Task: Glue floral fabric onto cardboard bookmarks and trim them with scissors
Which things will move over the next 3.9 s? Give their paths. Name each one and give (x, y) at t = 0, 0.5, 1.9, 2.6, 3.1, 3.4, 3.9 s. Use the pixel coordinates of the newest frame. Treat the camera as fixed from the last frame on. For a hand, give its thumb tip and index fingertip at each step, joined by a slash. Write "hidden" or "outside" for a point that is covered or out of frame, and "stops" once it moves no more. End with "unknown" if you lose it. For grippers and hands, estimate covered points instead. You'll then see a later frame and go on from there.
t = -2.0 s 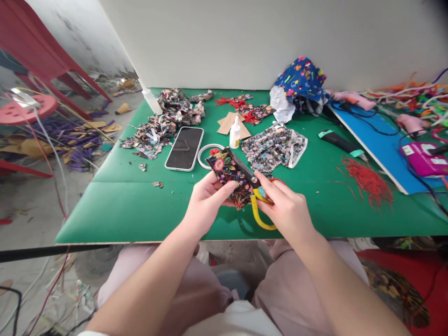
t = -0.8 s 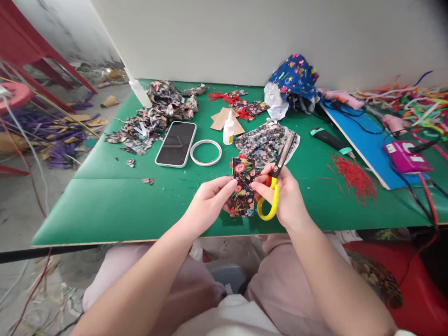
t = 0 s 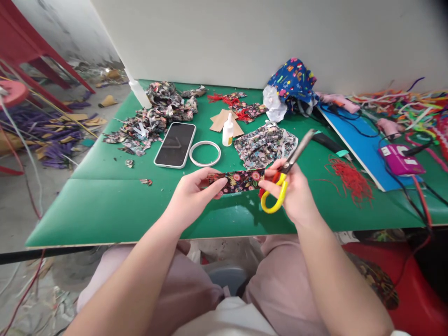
floral fabric bookmark with red tassel: (238, 182) (225, 173) (201, 162) stops
scissors with yellow and red handles: (283, 174) (273, 178) (252, 187) stops
left hand: (229, 180)/(226, 181) (233, 177)/(233, 175) (209, 166)/(209, 165) stops
right hand: (259, 182)/(274, 171) (250, 185)/(264, 172) (247, 192)/(248, 181) (244, 193)/(248, 182) (245, 192)/(249, 183) (244, 193)/(250, 184) (239, 201)/(249, 180)

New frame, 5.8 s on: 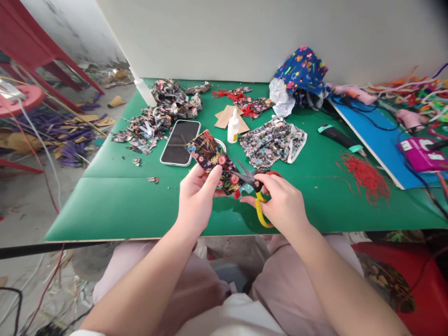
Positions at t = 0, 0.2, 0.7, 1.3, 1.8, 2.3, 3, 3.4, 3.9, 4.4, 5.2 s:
floral fabric bookmark with red tassel: (216, 163) (220, 165) (223, 168) (225, 169) (233, 184) stops
scissors with yellow and red handles: (258, 186) (258, 185) (258, 185) (259, 184) (276, 177) (272, 178) stops
left hand: (221, 168)/(222, 164) (224, 170)/(225, 167) (227, 171)/(228, 169) (229, 171)/(229, 168) (200, 142)/(195, 134) (201, 132)/(183, 120) (201, 133)/(183, 116) (201, 132)/(183, 118) (201, 134)/(182, 116) (199, 137)/(180, 111) (202, 135)/(178, 111)
right hand: (245, 194)/(254, 179) (249, 190)/(255, 176) (254, 188)/(256, 174) (255, 186)/(258, 178) (262, 178)/(269, 173) (264, 180)/(269, 173) (263, 179)/(267, 173) stops

